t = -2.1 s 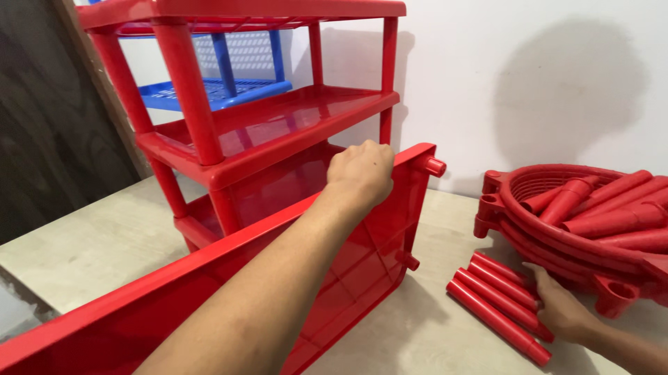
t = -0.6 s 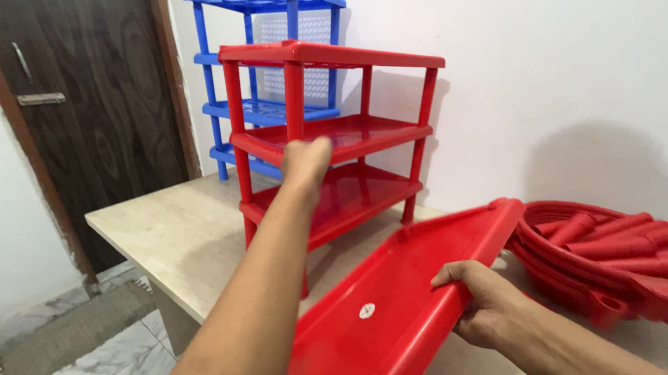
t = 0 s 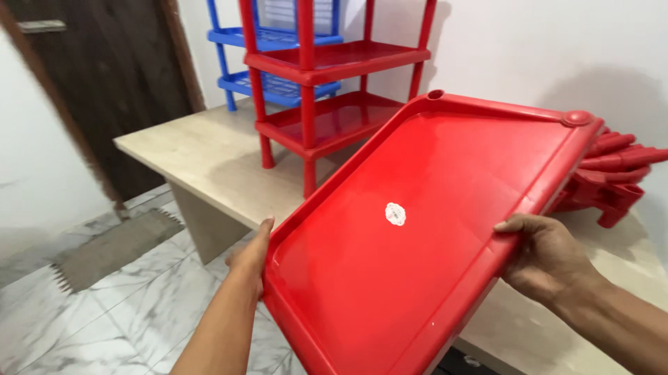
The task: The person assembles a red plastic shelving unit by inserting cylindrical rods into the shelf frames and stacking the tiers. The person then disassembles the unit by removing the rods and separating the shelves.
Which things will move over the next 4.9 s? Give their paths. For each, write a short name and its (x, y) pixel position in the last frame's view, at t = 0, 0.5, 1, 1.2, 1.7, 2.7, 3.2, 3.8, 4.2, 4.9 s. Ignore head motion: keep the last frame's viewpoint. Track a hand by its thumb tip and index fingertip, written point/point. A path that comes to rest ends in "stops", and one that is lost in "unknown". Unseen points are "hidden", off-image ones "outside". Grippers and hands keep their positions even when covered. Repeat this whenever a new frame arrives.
red shelf tray with white sticker: (412, 224) (288, 229) (216, 173) (219, 152) (210, 147) (219, 158) stops
bunch of four red rods: (486, 217) (486, 217) (486, 217) (486, 217) (486, 217) (486, 217) (505, 240) (446, 243) (377, 211) (217, 171)
left hand: (271, 218)/(239, 261) (124, 267)/(139, 280) (108, 231)/(127, 222) (127, 189)/(134, 187) (155, 169)/(151, 176) (363, 192)/(367, 185) (444, 232)/(443, 235) (441, 235)/(442, 241) (374, 207)/(377, 209) (223, 170)/(224, 178)
right hand: (500, 227)/(489, 207) (337, 262)/(330, 241) (242, 124)/(243, 130) (242, 125)/(240, 135) (319, 196)/(318, 202) (480, 229)/(505, 206) (487, 239)/(516, 220) (444, 229)/(443, 239) (380, 210)/(379, 213) (233, 176)/(233, 178)

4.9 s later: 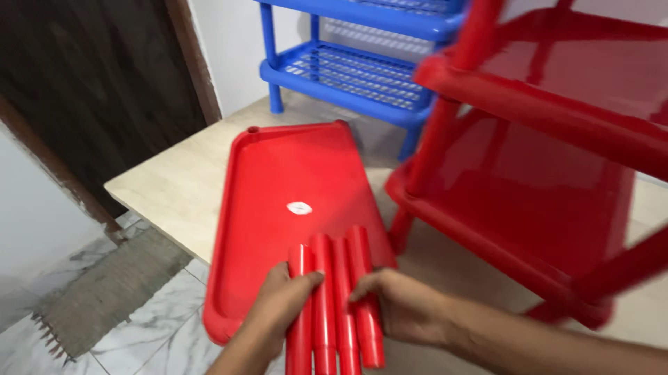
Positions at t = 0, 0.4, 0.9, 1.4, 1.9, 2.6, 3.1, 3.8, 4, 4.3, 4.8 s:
bunch of four red rods: (332, 302) (240, 245) (206, 231) stops
red plastic shelving unit: (532, 156) (532, 156) (532, 156) (532, 156) (508, 145) outside outside outside stops
left hand: (316, 271)/(310, 274) (242, 220)/(247, 225) (208, 213)/(196, 192) (295, 138)/(294, 124) outside/(443, 8) outside outside outside outside outside outside
right hand: (352, 295)/(339, 285) (259, 234)/(254, 218) (260, 222)/(275, 200) (403, 211)/(411, 181) outside outside outside outside outside outside outside

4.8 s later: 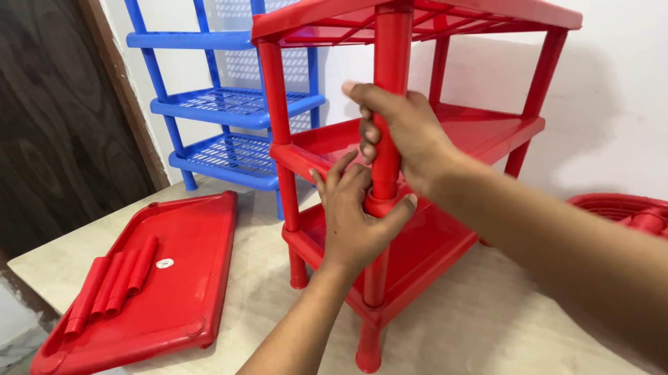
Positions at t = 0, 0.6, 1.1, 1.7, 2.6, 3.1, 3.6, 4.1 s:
red plastic shelving unit: (402, 203) (402, 203) (402, 203) (390, 200) (399, 200) (386, 192) stops
red shelf tier with rod legs: (415, 21) (408, 8) (407, 10) (402, 4) (412, 16) (424, 8) (414, 10) (414, 4)
red cylindrical rod: (438, 70) (438, 70) (438, 70) (456, 65) (522, 68) (574, 71) stops
left hand: (409, 205)/(394, 173) (407, 200)/(380, 159) (409, 200)/(341, 169) (310, 209)/(306, 216) (323, 203)/(295, 202) (515, 219)/(455, 165) (487, 214)/(448, 184) (509, 220)/(434, 166)
right hand: (348, 92)/(373, 121) (341, 85)/(367, 126) (444, 66)/(392, 113) (529, 123)/(574, 120) (513, 94)/(530, 127) (458, 97)/(467, 129) (456, 85)/(478, 113) (474, 53)/(478, 100)

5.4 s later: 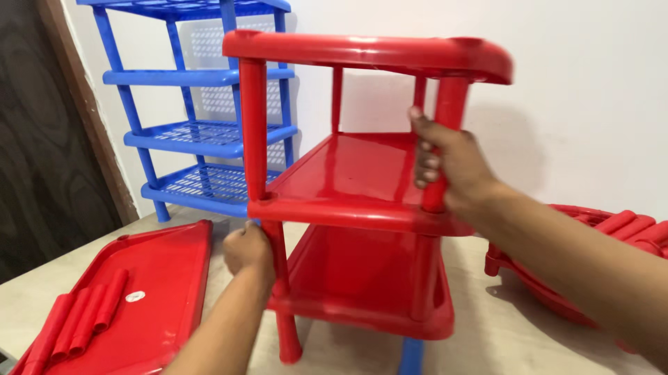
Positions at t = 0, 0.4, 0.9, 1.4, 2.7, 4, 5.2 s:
red plastic shelving unit: (360, 229) (355, 215) (355, 215) (355, 215) (389, 229) (376, 214) (376, 198)
red shelf tier with rod legs: (367, 54) (359, 49) (369, 47) (393, 14) (390, 35) (361, 49) (362, 53)
red cylindrical rod: (444, 141) (413, 134) (426, 132) (440, 88) (246, 127) (217, 107) (240, 107)
left hand: (254, 215)/(265, 230) (422, 216)/(374, 174) (438, 216)/(399, 194) (437, 213)/(396, 196) (238, 185)/(282, 229) (257, 176)/(254, 195) (463, 210)/(426, 203)
right hand: (410, 113)/(436, 149) (383, 125)/(392, 141) (395, 131)/(414, 149) (408, 85)/(437, 96) (538, 120)/(582, 119) (502, 121)/(529, 140) (428, 118)/(445, 144)

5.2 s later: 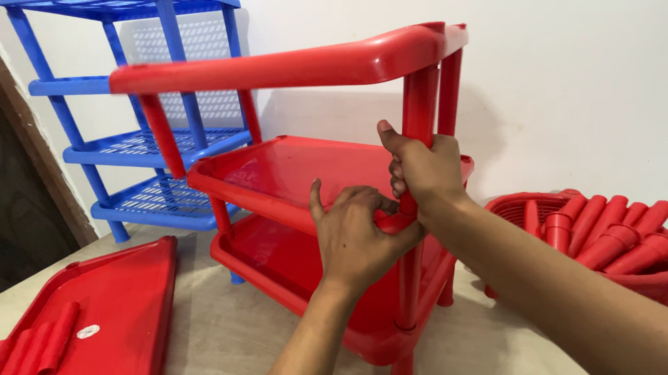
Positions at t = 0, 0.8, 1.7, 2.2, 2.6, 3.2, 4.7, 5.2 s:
red plastic shelving unit: (324, 229) (324, 229) (335, 187) (316, 190) stops
red shelf tier with rod legs: (303, 63) (165, 4) (230, 52) (251, 68) (285, 148) (312, 280) (241, 307) (237, 315)
red cylindrical rod: (163, 135) outside (92, 265) (135, 284) (45, 306) (95, 367) outside outside
left hand: (427, 223)/(389, 218) (359, 194)/(300, 192) (358, 161)/(350, 176) (323, 297)/(330, 303) (166, 355)/(203, 337) (95, 314)/(154, 296) (213, 260)/(226, 295) (214, 270)/(213, 308)
right hand: (382, 127)/(403, 155) (398, 7)/(434, 46) (555, 16)/(575, 70) (626, 31)/(658, 57) (620, 111)/(626, 153) (511, 237)/(520, 263) outside (191, 348)/outside

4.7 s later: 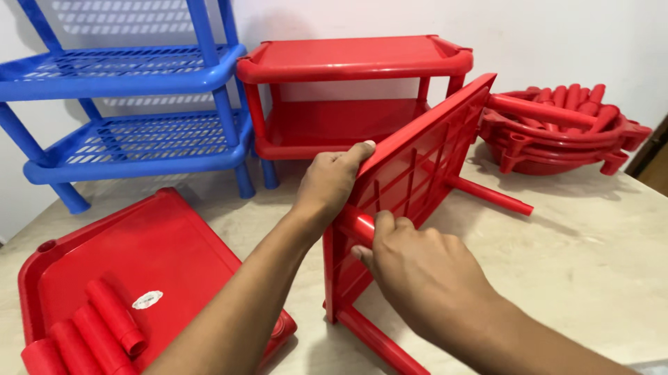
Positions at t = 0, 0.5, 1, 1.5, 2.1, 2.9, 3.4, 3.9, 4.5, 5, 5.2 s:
red shelf tier with rod legs: (407, 177) (408, 183) (412, 181) (408, 185) (406, 179) (411, 185) (416, 186) (419, 190) (404, 208) stops
red cylindrical rod: (391, 245) (449, 286) (423, 256) (446, 283) (446, 284) (449, 285) (444, 279) (466, 296) (282, 153) (148, 301) (145, 305)
left hand: (366, 142)/(373, 177) (371, 151)/(368, 190) (375, 141)/(384, 179) (370, 148)/(372, 187) (362, 149)/(361, 188) (361, 149)/(359, 189) (364, 151)/(365, 188) (366, 149)/(362, 188) (270, 189)/(280, 172) (184, 306)/(147, 287) (188, 308)/(154, 288)
right hand: (365, 258)/(394, 244) (386, 218)/(382, 264) (373, 257)/(410, 254) (388, 230)/(400, 272) (384, 246)/(406, 272) (405, 238)/(406, 268) (400, 274)/(427, 246) (456, 239)/(412, 266) (298, 175)/(279, 148) (285, 314)/(290, 277) (314, 308)/(309, 286)

